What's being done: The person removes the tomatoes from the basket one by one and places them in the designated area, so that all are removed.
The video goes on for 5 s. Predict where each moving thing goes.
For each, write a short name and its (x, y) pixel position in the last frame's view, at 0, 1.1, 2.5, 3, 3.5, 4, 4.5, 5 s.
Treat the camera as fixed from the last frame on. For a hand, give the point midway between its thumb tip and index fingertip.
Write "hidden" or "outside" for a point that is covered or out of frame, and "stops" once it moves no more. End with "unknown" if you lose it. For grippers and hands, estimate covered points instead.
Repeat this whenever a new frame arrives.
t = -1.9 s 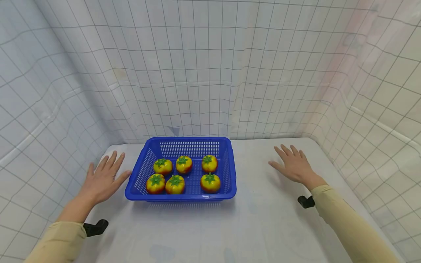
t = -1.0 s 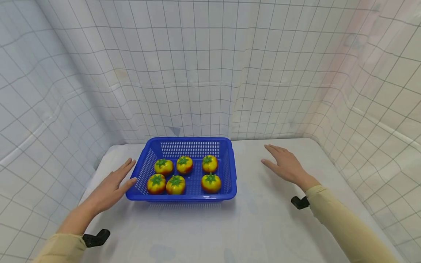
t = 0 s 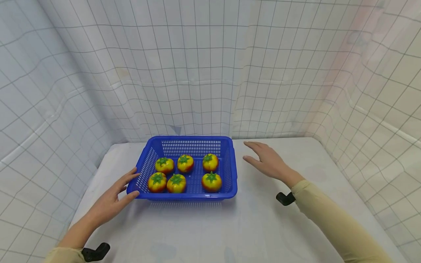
right hand: (237, 150) (208, 159) (203, 176) (205, 179) (201, 184) (200, 186) (199, 186) (197, 179)

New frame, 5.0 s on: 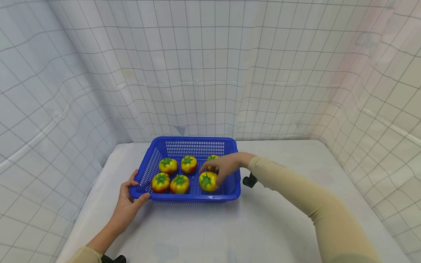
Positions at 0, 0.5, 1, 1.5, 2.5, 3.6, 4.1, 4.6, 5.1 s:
yellow-red tomato: (209, 182) (212, 168) (222, 157) (238, 146) (260, 150) (266, 161) (266, 165) stops
right hand: (201, 180) (205, 167) (216, 156) (232, 145) (255, 149) (260, 160) (261, 165) stops

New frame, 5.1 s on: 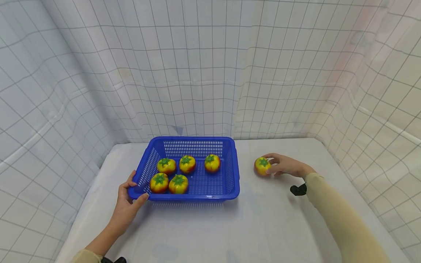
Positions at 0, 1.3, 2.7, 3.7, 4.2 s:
right hand: (258, 165) (258, 164) (267, 149) (236, 147) (212, 154)

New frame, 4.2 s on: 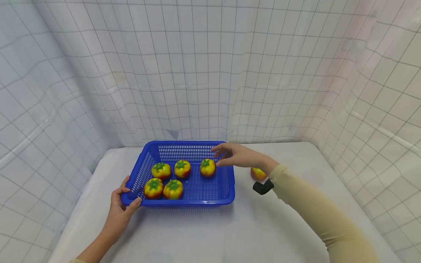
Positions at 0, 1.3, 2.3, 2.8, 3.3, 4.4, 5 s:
yellow-red tomato: (173, 190) (173, 190) (173, 190) (172, 190) (173, 192) (173, 192) (177, 182)
right hand: (208, 158) (173, 179) (169, 187) (167, 190) (167, 190) (166, 192) (170, 181)

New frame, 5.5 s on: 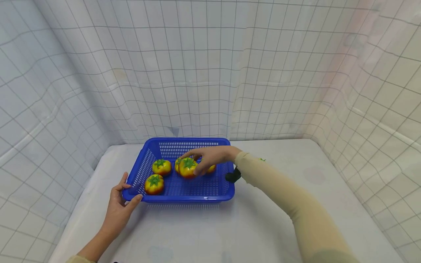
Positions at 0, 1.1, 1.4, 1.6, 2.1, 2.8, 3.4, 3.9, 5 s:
yellow-red tomato: (189, 168) (223, 148) (234, 147) (242, 147) (263, 147) (276, 152) (280, 157) (281, 161) (282, 167)
right hand: (181, 166) (215, 145) (226, 144) (235, 144) (258, 145) (272, 150) (275, 155) (276, 159) (277, 165)

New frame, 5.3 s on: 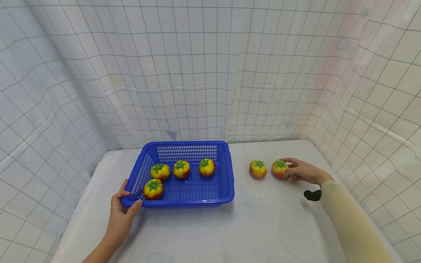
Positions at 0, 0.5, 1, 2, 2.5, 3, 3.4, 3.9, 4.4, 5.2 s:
right hand: (275, 167) (274, 166) (274, 167) (275, 167) (279, 165) (284, 159) (282, 153) (270, 151) (252, 152) (219, 155)

